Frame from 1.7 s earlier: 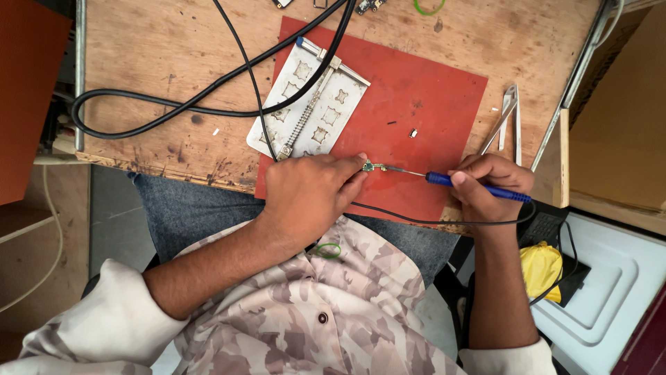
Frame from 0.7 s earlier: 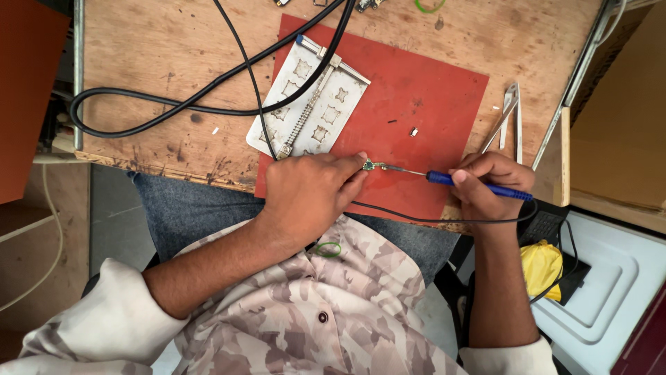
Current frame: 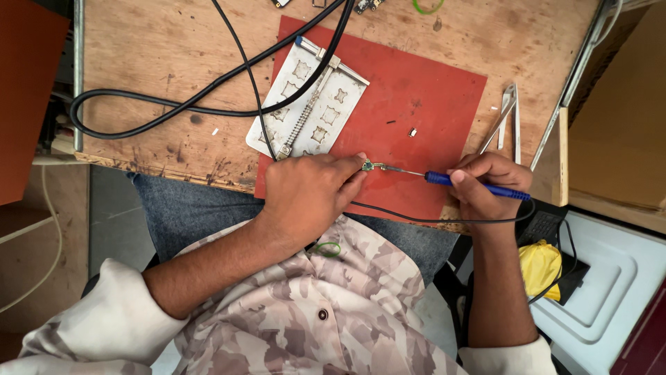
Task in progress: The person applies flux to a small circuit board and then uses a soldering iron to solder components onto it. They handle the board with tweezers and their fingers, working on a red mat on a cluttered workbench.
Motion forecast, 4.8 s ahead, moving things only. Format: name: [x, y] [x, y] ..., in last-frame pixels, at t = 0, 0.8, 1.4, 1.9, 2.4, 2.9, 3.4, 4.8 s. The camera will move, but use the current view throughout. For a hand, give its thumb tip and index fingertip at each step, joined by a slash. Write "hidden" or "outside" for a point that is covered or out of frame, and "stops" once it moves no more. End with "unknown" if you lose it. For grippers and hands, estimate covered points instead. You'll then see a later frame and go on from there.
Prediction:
blue soldering iron: [444, 179] [442, 179] [442, 179] [441, 179] [441, 180] [440, 179] [460, 177] [442, 173]
right hand: [457, 174]/[464, 181] [454, 174]/[462, 181] [454, 174]/[461, 181] [453, 174]/[460, 181] [453, 174]/[460, 181] [453, 173]/[459, 181] [494, 187]/[478, 179] [457, 170]/[444, 163]

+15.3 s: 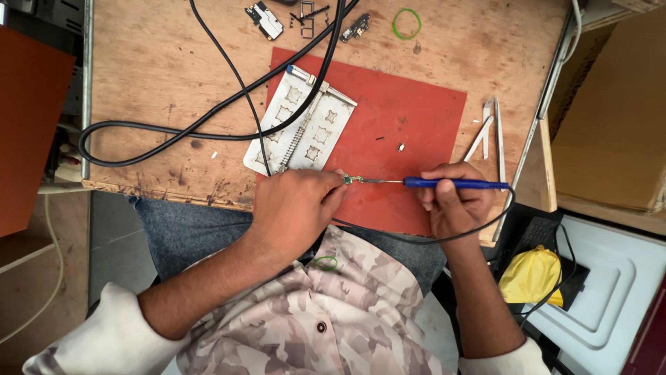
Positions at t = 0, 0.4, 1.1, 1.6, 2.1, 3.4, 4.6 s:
blue soldering iron: [431, 182] [447, 180] [428, 186] [426, 184] [426, 183] [429, 186] [444, 185]
right hand: [446, 181]/[434, 177] [464, 179]/[451, 176] [439, 182]/[431, 181] [439, 181]/[431, 180] [438, 180]/[431, 179] [439, 183]/[433, 182] [448, 189]/[441, 180]

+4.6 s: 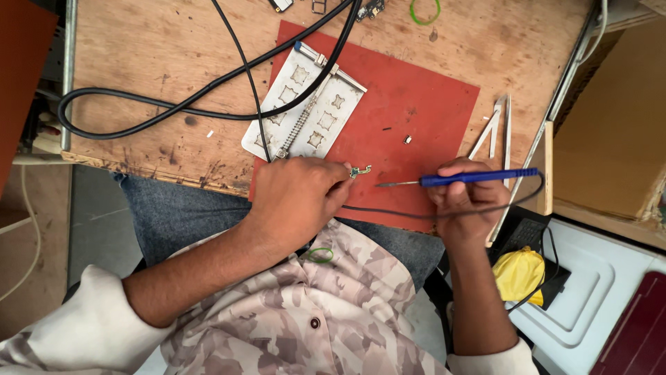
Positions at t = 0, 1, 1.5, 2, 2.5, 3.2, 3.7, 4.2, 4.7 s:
blue soldering iron: [451, 179] [441, 176] [442, 176] [442, 175] [443, 175] [442, 174] [442, 174] [435, 173] [434, 175]
right hand: [454, 184]/[447, 173] [442, 177]/[442, 170] [443, 176]/[442, 170] [443, 176]/[442, 168] [443, 176]/[443, 169] [442, 174]/[441, 167] [443, 175]/[442, 168] [435, 174]/[434, 167] [434, 175]/[432, 168]

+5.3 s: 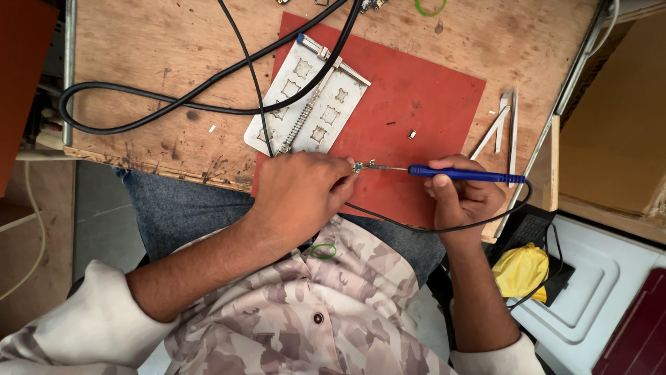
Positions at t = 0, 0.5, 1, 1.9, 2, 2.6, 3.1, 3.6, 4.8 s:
blue soldering iron: [438, 172] [446, 173] [448, 170] [450, 170] [451, 169] [449, 169] [448, 170] [449, 171] [459, 168]
right hand: [438, 171]/[436, 166] [449, 172]/[448, 165] [450, 170]/[450, 162] [453, 169]/[453, 162] [453, 169]/[454, 161] [452, 169]/[451, 161] [450, 170]/[449, 163] [452, 170]/[450, 162] [462, 169]/[463, 160]

